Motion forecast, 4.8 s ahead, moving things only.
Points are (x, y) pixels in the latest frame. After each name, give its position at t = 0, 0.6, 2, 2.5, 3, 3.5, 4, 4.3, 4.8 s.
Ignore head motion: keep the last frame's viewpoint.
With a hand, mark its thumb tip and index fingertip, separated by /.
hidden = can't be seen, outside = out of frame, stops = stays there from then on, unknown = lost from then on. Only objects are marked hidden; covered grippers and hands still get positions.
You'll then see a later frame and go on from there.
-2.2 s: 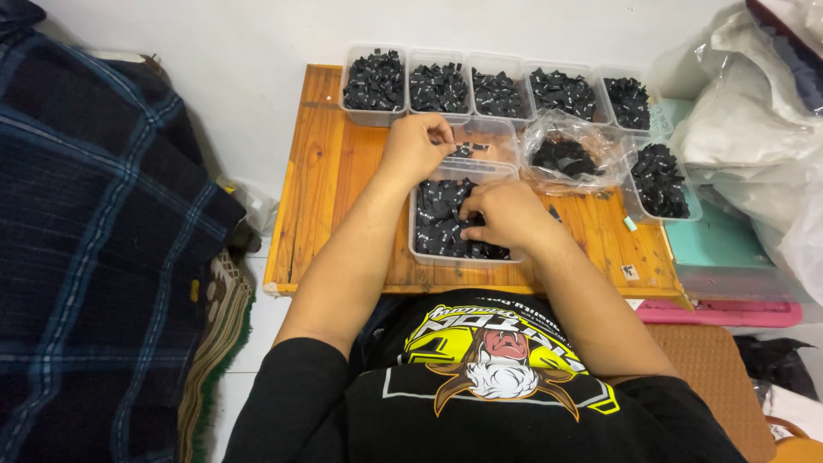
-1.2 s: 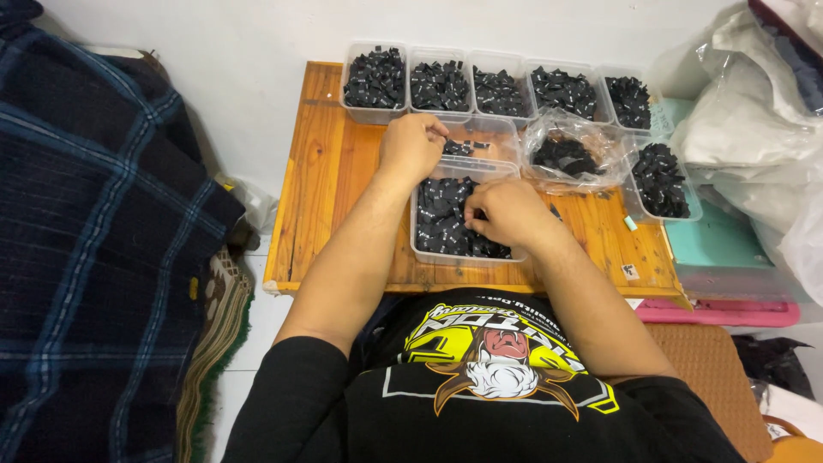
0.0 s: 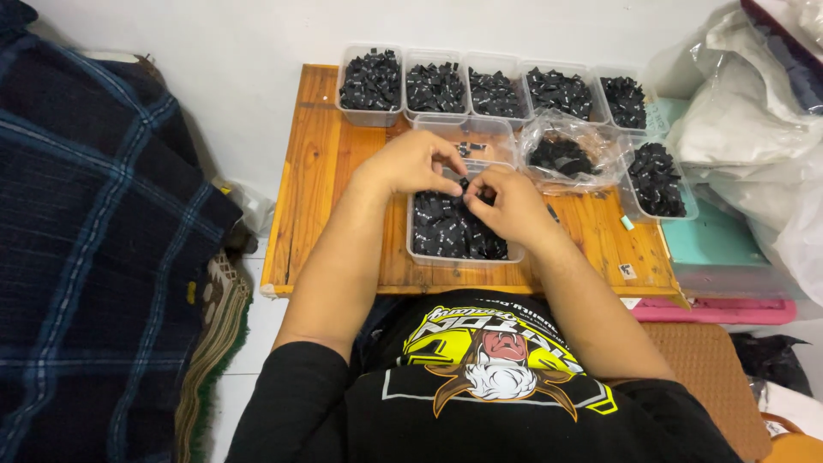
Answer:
small black label: (464, 184) (464, 181) (468, 158) (451, 134) (445, 136) hidden hidden hidden hidden
left hand: (455, 195)/(462, 176) (455, 184)/(469, 175) (471, 173)/(470, 159) (445, 142)/(450, 133) (439, 143)/(446, 133) (447, 141)/(450, 131) (459, 173)/(457, 170) (457, 204)/(456, 191) (461, 196)/(460, 185)
right hand: (466, 203)/(471, 198) (468, 198)/(472, 191) (466, 195)/(473, 170) (461, 204)/(463, 185) (458, 212)/(459, 195) (456, 226)/(459, 203) (464, 210)/(466, 203) (466, 204)/(464, 195) (471, 200)/(469, 185)

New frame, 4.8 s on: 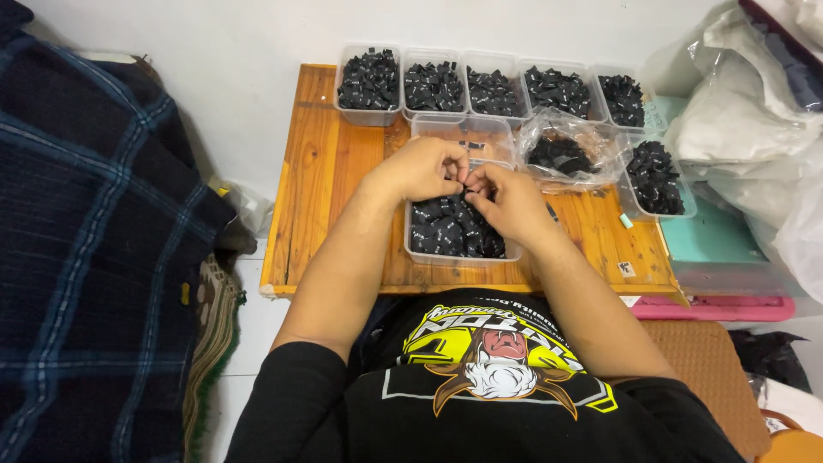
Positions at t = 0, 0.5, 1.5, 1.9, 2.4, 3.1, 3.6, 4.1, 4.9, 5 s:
small black label: (465, 189) (468, 187) (444, 133) hidden hidden hidden hidden hidden hidden hidden
left hand: (461, 194)/(460, 184) (463, 192)/(466, 186) (442, 135)/(446, 130) (439, 136)/(443, 133) (476, 159)/(468, 144) (464, 214)/(462, 198) (470, 203)/(467, 190) (466, 194)/(466, 187) (463, 180)/(464, 172) (464, 179)/(465, 175)
right hand: (471, 199)/(469, 184) (473, 194)/(476, 180) (469, 205)/(471, 178) (464, 211)/(467, 188) (461, 227)/(463, 210) (466, 200)/(466, 192) (474, 197)/(468, 168) (473, 196)/(472, 169) (461, 208)/(462, 203) (460, 207)/(464, 202)

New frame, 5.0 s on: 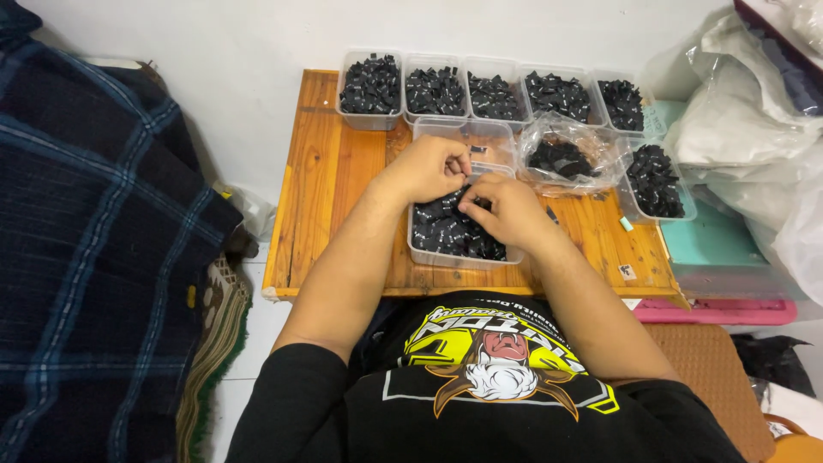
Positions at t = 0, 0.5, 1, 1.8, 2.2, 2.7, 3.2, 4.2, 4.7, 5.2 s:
small black label: (468, 177) (471, 169) (469, 182) (472, 150) (452, 136) hidden hidden hidden hidden hidden
left hand: (465, 182)/(466, 177) (464, 176)/(472, 169) (463, 189)/(471, 183) (469, 155)/(472, 151) (447, 134)/(456, 127) (439, 139)/(447, 135) (465, 169)/(467, 159) (457, 200)/(459, 196) (461, 186)/(463, 184) (465, 194)/(468, 188)
right hand: (462, 210)/(465, 205) (460, 214)/(466, 205) (473, 191)/(482, 189) (455, 204)/(471, 199) (451, 217)/(466, 208) (452, 225)/(465, 211) (459, 221)/(466, 215) (458, 216)/(461, 198) (462, 224)/(467, 218) (464, 208)/(469, 199)

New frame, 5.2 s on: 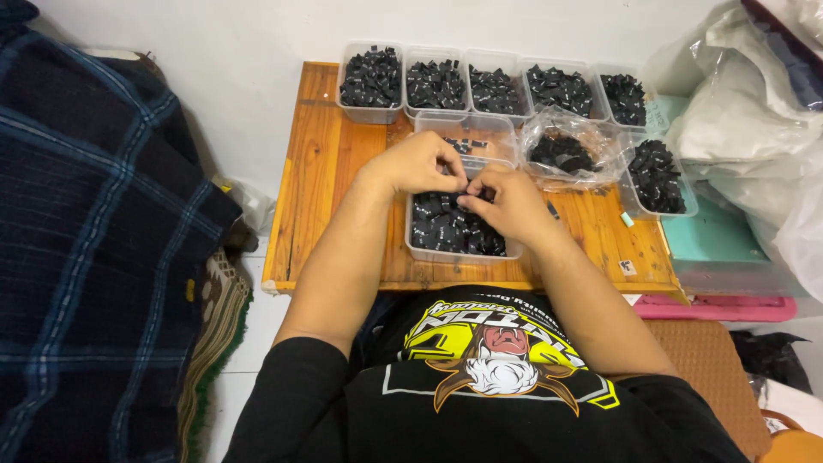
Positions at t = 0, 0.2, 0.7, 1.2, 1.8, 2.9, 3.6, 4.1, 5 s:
small black label: (463, 190) (466, 186) (467, 185) (465, 189) (464, 182) (450, 132) hidden hidden hidden
left hand: (466, 190)/(469, 184) (469, 207)/(468, 183) (465, 187)/(465, 182) (465, 196)/(466, 185) (464, 188)/(460, 175) (449, 143)/(450, 137) (458, 160)/(458, 156) (456, 206)/(461, 181) (457, 192)/(462, 187)
right hand: (465, 204)/(470, 195) (468, 199)/(477, 192) (462, 206)/(477, 206) (465, 195)/(468, 187) (462, 208)/(466, 196) (464, 218)/(470, 213) (462, 207)/(467, 202) (465, 189)/(465, 181) (466, 193)/(467, 187)

